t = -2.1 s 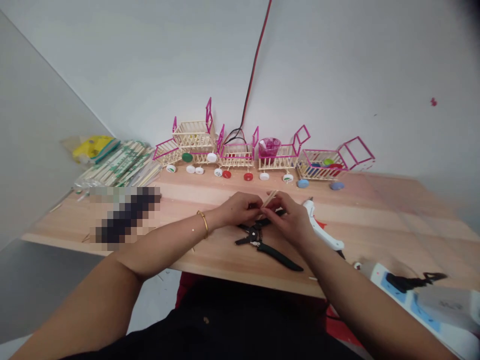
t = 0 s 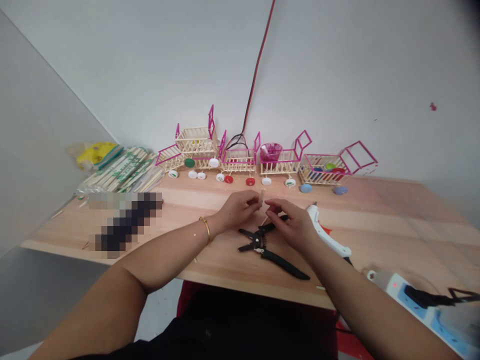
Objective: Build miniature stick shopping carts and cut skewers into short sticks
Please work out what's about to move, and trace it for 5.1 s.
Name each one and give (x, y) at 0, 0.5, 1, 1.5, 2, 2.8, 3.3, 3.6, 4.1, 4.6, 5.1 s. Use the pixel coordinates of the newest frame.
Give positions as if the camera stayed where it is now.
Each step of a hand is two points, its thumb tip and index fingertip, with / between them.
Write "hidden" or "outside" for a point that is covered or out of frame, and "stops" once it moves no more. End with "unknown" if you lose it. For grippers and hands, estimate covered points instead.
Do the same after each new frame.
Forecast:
bunch of short wooden sticks: (263, 199) (267, 207) (266, 204) (267, 204) (265, 201) (263, 201) (266, 198) (273, 196) (273, 194) stops
left hand: (260, 205)/(260, 208) (263, 209)/(267, 213) (261, 210)/(266, 210) (260, 209)/(261, 211) (261, 207)/(264, 210) (257, 212)/(262, 209) (263, 214)/(267, 203) (262, 216)/(261, 215) (263, 214)/(259, 217) (260, 211)/(259, 217) (258, 212)/(257, 217)
right hand: (270, 211)/(265, 204) (270, 211)/(267, 202) (267, 213)/(264, 207) (270, 212)/(268, 202) (265, 204)/(262, 203) (263, 204)/(260, 205) (264, 202)/(260, 203) (271, 195)/(269, 199) (265, 200)/(265, 204) stops

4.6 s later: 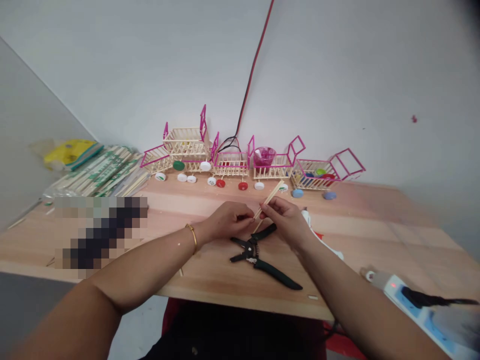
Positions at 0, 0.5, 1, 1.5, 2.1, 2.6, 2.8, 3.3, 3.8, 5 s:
bunch of short wooden sticks: (269, 199) (270, 199) (269, 200) (269, 200) (254, 211) (259, 210) (256, 208) (257, 209) (257, 210) (236, 200)
left hand: (254, 219)/(253, 224) (251, 220)/(251, 224) (254, 220)/(252, 224) (247, 214)/(246, 219) (254, 209)/(256, 206) (260, 211)/(259, 214) (258, 212)/(256, 215) (258, 212)/(257, 216) (258, 212)/(257, 218) (242, 193)/(246, 198)
right hand: (263, 205)/(262, 208) (261, 206)/(262, 210) (262, 207)/(261, 210) (261, 207)/(261, 212) (254, 221)/(252, 224) (252, 220)/(252, 224) (251, 220)/(251, 226) (250, 222)/(250, 226) (251, 222)/(249, 227) (272, 279)/(254, 231)

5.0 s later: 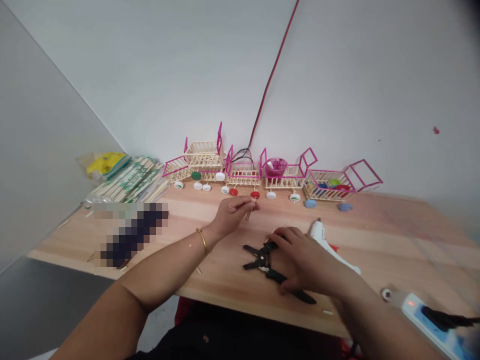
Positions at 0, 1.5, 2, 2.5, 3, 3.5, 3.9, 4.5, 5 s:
dark-handled wire cutters: (270, 265) (278, 223) (275, 220) (272, 215) (274, 219) (271, 215) (268, 213) (270, 213) (276, 205)
bunch of short wooden sticks: (250, 210) (253, 221) (260, 221) (257, 221) (259, 224) (251, 217) (251, 215) (253, 216) (248, 210)
left hand: (255, 204)/(259, 208) (262, 220)/(269, 222) (263, 220)/(271, 223) (257, 219)/(268, 222) (258, 221)/(269, 224) (255, 216)/(265, 217) (254, 216)/(265, 216) (258, 214)/(258, 223) (253, 201)/(255, 206)
right hand: (284, 289)/(267, 240) (282, 237)/(275, 210) (279, 235)/(275, 206) (274, 230)/(270, 202) (277, 235)/(270, 206) (273, 226)/(270, 205) (272, 227)/(269, 203) (275, 226)/(272, 210) (279, 222)/(278, 204)

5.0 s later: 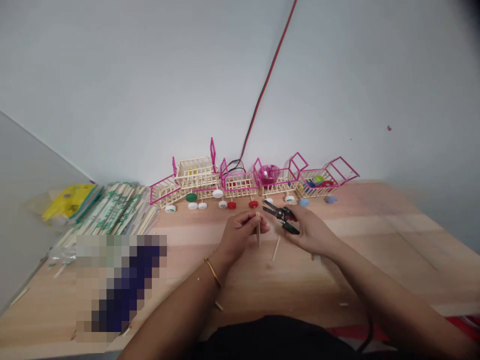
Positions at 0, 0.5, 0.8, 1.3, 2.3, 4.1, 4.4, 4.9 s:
dark-handled wire cutters: (283, 216) (264, 220) (262, 214) (262, 214) (274, 220) (316, 215) (305, 217) (306, 222)
bunch of short wooden sticks: (258, 227) (247, 221) (249, 220) (263, 222) (257, 222) stops
left hand: (262, 217)/(263, 221) (245, 205)/(244, 208) (249, 209)/(250, 213) (266, 226)/(267, 226) (261, 221)/(261, 221) (263, 222)/(258, 221) stops
right hand: (285, 229)/(280, 211) (263, 231)/(255, 209) (255, 230)/(254, 228) (262, 230)/(267, 237) (278, 221)/(277, 222) (323, 222)/(329, 224) (313, 221)/(317, 223) (315, 231)/(318, 231)

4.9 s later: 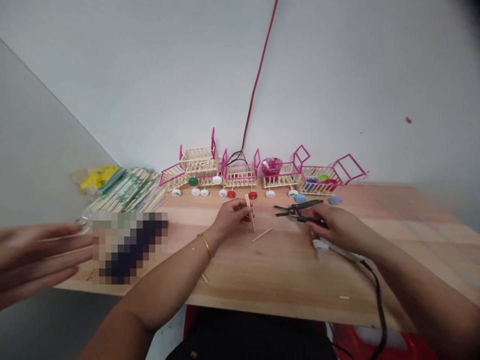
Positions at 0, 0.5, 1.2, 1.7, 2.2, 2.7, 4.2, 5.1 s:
dark-handled wire cutters: (299, 212) (334, 212) (340, 215) stops
bunch of short wooden sticks: (250, 211) (248, 211) (245, 207) (246, 208) (249, 209) (266, 216) (268, 220) (268, 220)
short wooden stick: (262, 235) (262, 235) (259, 231) (270, 207) (230, 210) stops
left hand: (254, 208)/(251, 208) (254, 207)/(253, 206) (250, 204)/(244, 205) (250, 204)/(247, 203) (251, 204)/(246, 206) (260, 216)/(261, 213) (160, 204)/(151, 208) (151, 208)/(147, 207)
right hand: (309, 222)/(314, 224) (343, 221)/(348, 226) (270, 231)/(272, 235) (276, 216)/(281, 221) (276, 214)/(273, 213) (264, 225)/(270, 234) (266, 230)/(273, 237) (266, 230)/(272, 237)

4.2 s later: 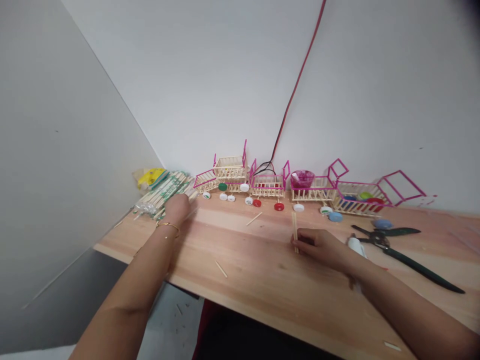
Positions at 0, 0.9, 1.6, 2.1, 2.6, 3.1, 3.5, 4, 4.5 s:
long bamboo skewer: hidden (183, 215) (236, 218) (265, 216) (285, 217) (296, 221) (294, 220) (294, 216) (283, 210)
long bamboo skewer: hidden (181, 217) (231, 222) stops
long bamboo skewer: hidden (181, 220) (230, 226) (243, 219) stops
left hand: (193, 203)/(185, 205) (186, 205)/(182, 204) (234, 222)/(235, 223) (272, 217)/(267, 220) (289, 217)/(287, 222) (294, 234)/(294, 238) (294, 232)/(293, 237) (295, 224)/(293, 235) (285, 213)/(286, 215)
right hand: (292, 242)/(299, 251) (292, 243)/(298, 252) (292, 244)/(299, 252) (293, 239)/(296, 246) (290, 238)/(289, 244) (286, 243)/(282, 246) (285, 243)/(281, 247) (286, 241)/(285, 247) (286, 241)/(282, 245)

